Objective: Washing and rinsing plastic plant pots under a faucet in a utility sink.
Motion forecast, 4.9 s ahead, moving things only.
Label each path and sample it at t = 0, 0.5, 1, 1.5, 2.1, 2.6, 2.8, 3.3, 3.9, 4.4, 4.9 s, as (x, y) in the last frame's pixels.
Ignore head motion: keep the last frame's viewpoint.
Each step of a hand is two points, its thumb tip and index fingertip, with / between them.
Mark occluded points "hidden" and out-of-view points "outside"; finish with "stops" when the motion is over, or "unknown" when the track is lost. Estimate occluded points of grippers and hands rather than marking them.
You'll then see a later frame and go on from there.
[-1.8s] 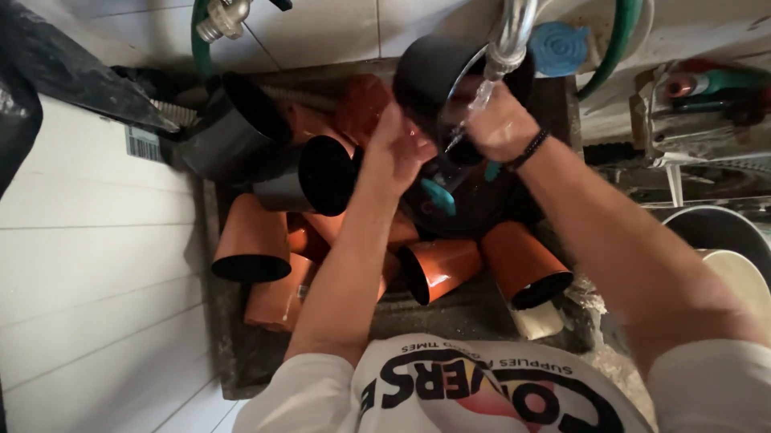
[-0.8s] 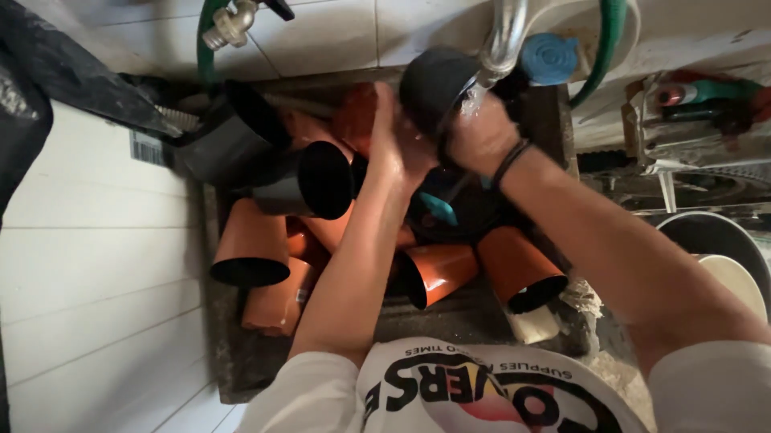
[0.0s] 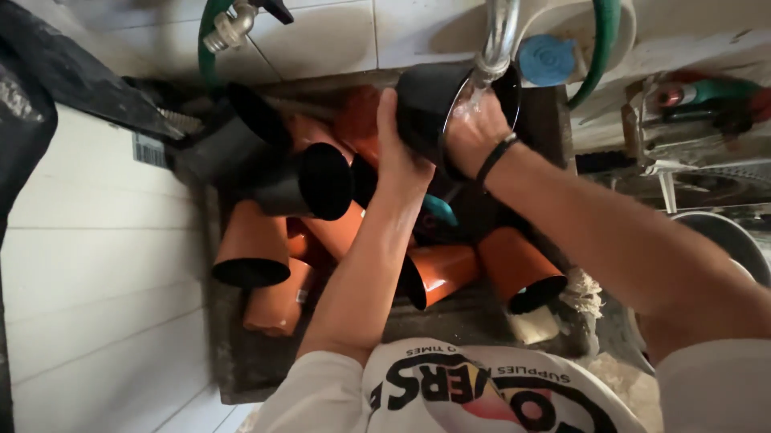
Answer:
black plastic plant pot: (448, 106) (436, 116) (443, 113) (446, 118) (436, 119) (434, 109) (433, 118) (444, 121) (440, 113) (443, 111) (443, 119)
left hand: (392, 76)/(425, 80) (390, 69)/(423, 89) (384, 100)/(420, 91) (398, 87)/(417, 92) (418, 71)/(414, 93) (398, 71)/(417, 84) (389, 87)/(425, 86) (411, 76)/(426, 87) (393, 75)/(428, 85) (419, 73)/(406, 90) (429, 78)/(392, 104)
right hand: (439, 136)/(439, 133) (430, 154)/(433, 151) (434, 144)/(439, 146) (429, 126)/(428, 126) (430, 133)/(429, 135) (426, 136)/(425, 141) (434, 130)/(434, 137) (420, 159)/(422, 167) (439, 141)/(439, 153) (427, 128)/(426, 133) (423, 136)/(420, 138)

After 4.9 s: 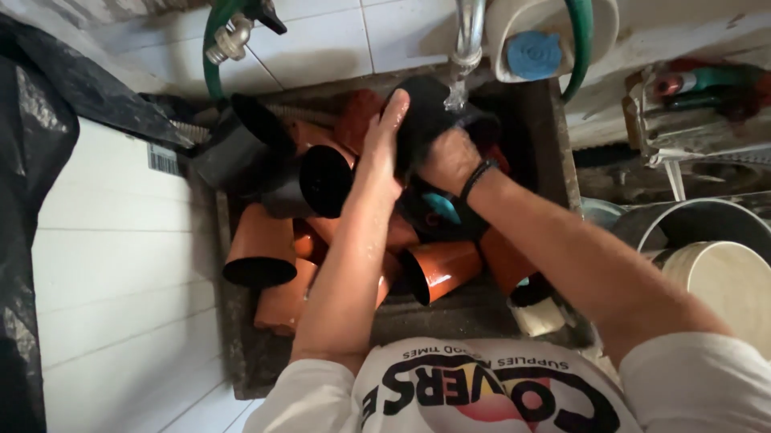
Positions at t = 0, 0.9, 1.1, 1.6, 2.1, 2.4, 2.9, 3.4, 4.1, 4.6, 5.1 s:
black plastic plant pot: (434, 120) (413, 107) (417, 102) (440, 97) (421, 104) (429, 122) (460, 139) (447, 143) (407, 111) (427, 125) (408, 126)
steel wool scrubber: hidden (409, 160) (412, 161) (418, 165) (425, 170) (430, 173) (558, 329) (568, 325) stops
left hand: (414, 80)/(385, 108) (365, 92)/(405, 90) (376, 76)/(414, 79) (380, 110)/(402, 121) (392, 83)/(420, 83) (381, 100)/(414, 103) (403, 120)/(447, 119) (407, 109)/(428, 120) (357, 105)/(383, 106) (373, 112)/(419, 111) (373, 140)/(374, 111)
right hand: (416, 138)/(414, 139) (428, 163)/(423, 160) (421, 147)/(415, 143) (445, 123)/(440, 123) (420, 138)/(421, 142) (428, 181)/(425, 172) (563, 335)/(549, 317) (504, 264)/(497, 219) (388, 169)/(384, 149) (455, 165)/(456, 148) (429, 146)/(448, 144)

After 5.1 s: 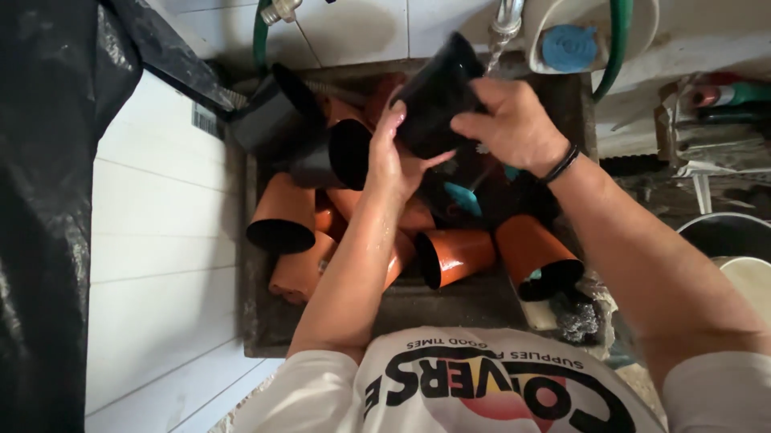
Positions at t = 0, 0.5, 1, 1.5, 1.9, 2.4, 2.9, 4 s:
black plastic plant pot: (438, 100) (369, 70) (362, 75) stops
clear bird feeder with teal lid and red base: (478, 180) (478, 180) (490, 161) (482, 137) (472, 129) (471, 124) (446, 108) (512, 153)
left hand: (404, 109)/(407, 85) (364, 98)/(331, 54) (363, 96)/(374, 67) (475, 159)/(456, 123) (482, 140)/(473, 122) (476, 134)/(463, 113) (466, 125)/(439, 106) (463, 103)/(465, 88)
right hand: (457, 121)/(475, 120) (492, 147)/(492, 141) (478, 197)/(444, 178) (463, 112)/(474, 74) (472, 91)/(471, 72) (487, 95)/(507, 48) (494, 135)/(499, 101) (508, 94)/(490, 78)

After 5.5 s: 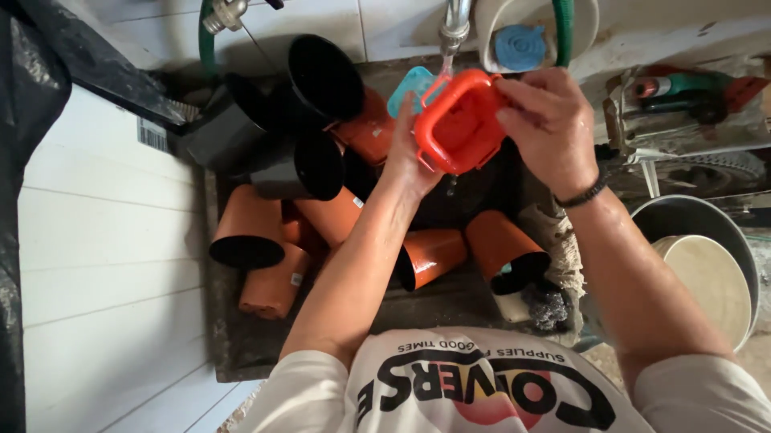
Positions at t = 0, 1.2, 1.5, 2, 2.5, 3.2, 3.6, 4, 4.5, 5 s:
clear bird feeder with teal lid and red base: (446, 114) (428, 107) (421, 117) (446, 138) (439, 138) (430, 111) (385, 160) (299, 243) (293, 260) (291, 257)
left hand: (407, 90)/(450, 76) (401, 94)/(419, 103) (414, 103)/(405, 85) (457, 143)/(434, 95) (439, 114)/(411, 60) (424, 131)/(419, 108) (399, 194)/(362, 144) (306, 278)/(275, 231) (284, 289)/(268, 239) (312, 258)/(305, 231)
right hand: (505, 108)/(501, 84) (470, 127)/(501, 74) (461, 165)/(457, 118) (444, 82)/(438, 76) (450, 74)/(435, 64) (440, 96)/(428, 81) (456, 108)/(450, 117) (466, 170)/(466, 166) (485, 189)/(480, 184) (441, 174)/(438, 171)

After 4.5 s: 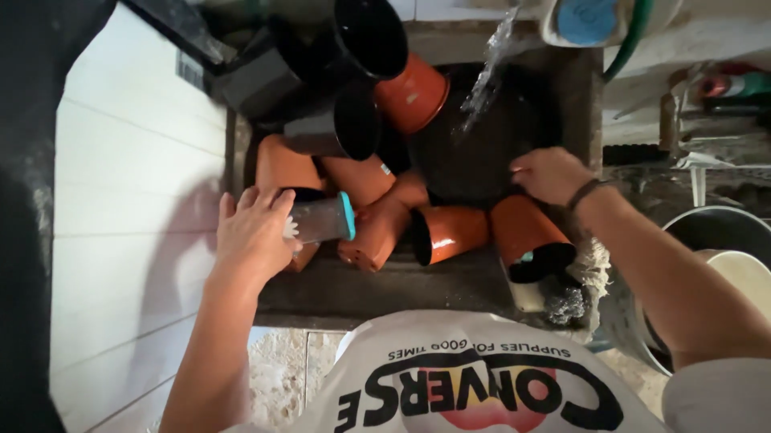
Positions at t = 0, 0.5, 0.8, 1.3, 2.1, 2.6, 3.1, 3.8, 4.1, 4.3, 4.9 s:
orange plastic plant pot: (531, 238) (531, 238) (531, 238) (531, 238) (531, 238) (531, 238) (531, 238) (530, 240) (524, 219) (503, 208) (471, 191)
left hand: (300, 247)/(290, 195) (332, 218)/(328, 190) (333, 198)/(333, 175) (352, 196)/(358, 174) (450, 28)/(477, 54) (510, 61)/(520, 27) (484, 57)/(490, 82) (492, 241)/(541, 207) (499, 243)/(527, 189) (495, 220)/(496, 174) (440, 156)/(447, 152)
right hand: (517, 175)/(512, 170) (471, 157)/(468, 153) (474, 150)/(473, 143) (449, 149)/(448, 147) (488, 20)/(474, 67) unknown

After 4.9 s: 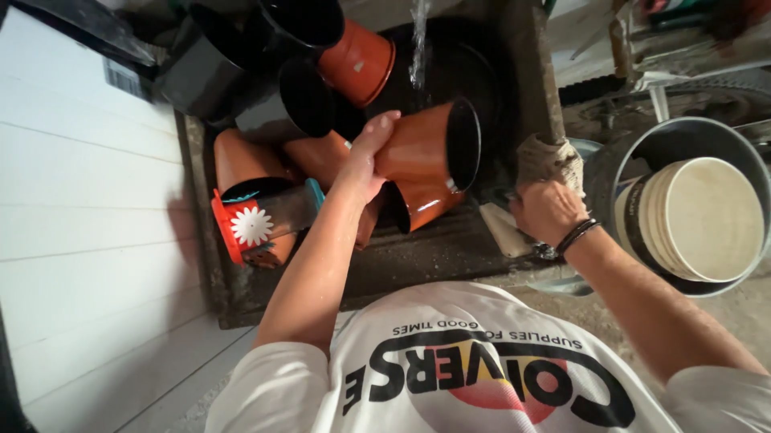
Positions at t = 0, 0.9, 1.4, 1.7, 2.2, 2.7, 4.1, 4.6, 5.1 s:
orange plastic plant pot: (429, 147) (422, 59) (395, 23) (392, 10) (393, 8) (405, 27) (397, 30) (392, 29) (404, 25)
left hand: (386, 114)/(395, 111) (370, 51)/(392, 51) outside outside (349, 19)/(368, 24) (344, 1)/(380, 9) outside/(372, 15) (335, 5)/(364, 14) (355, 3)/(389, 18)
right hand: (512, 203)/(524, 199) (473, 73)/(476, 38) (379, 90)/(368, 53) (395, 45)/(377, 34) (383, 34)/(381, 32) (413, 85)/(409, 70) (431, 48)/(436, 50) stops

